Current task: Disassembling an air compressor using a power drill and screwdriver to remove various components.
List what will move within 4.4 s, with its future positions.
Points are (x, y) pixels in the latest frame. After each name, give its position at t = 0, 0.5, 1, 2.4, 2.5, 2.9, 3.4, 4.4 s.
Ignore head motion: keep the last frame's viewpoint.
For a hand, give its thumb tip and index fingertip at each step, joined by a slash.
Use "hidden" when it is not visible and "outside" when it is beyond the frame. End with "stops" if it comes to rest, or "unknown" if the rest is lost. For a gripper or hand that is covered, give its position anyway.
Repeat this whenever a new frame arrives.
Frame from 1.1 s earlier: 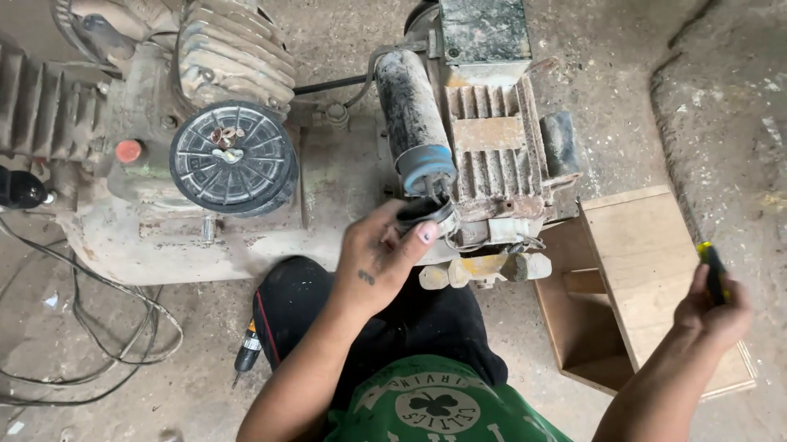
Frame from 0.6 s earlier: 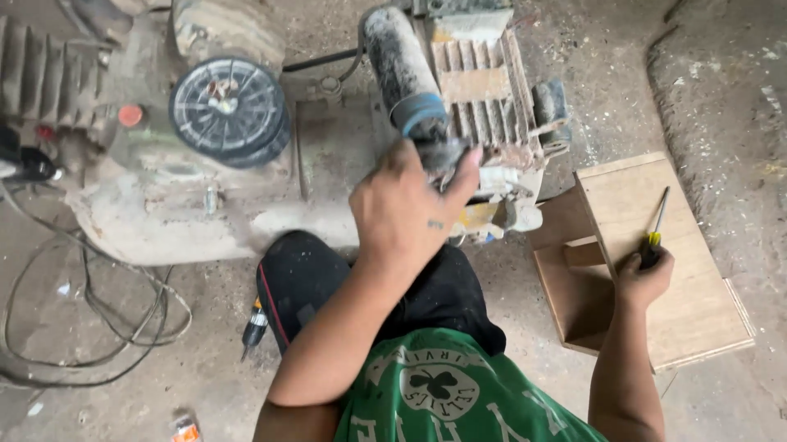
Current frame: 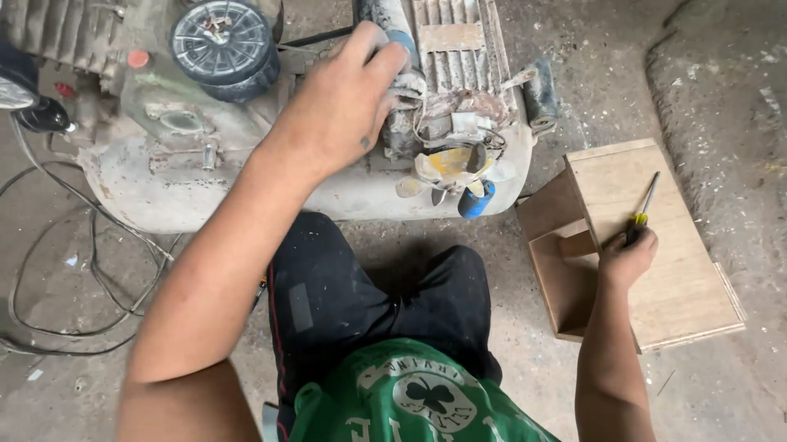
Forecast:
black round capacitor cap: (407, 88) (403, 112) (399, 134) stops
left hand: (386, 96)/(387, 75) (428, 114)/(426, 75) (406, 178)/(422, 160) (335, 71)/(347, 95) (357, 60)/(382, 40) (382, 69)/(385, 73) (394, 55)/(383, 64) (341, 10)/(390, 31)

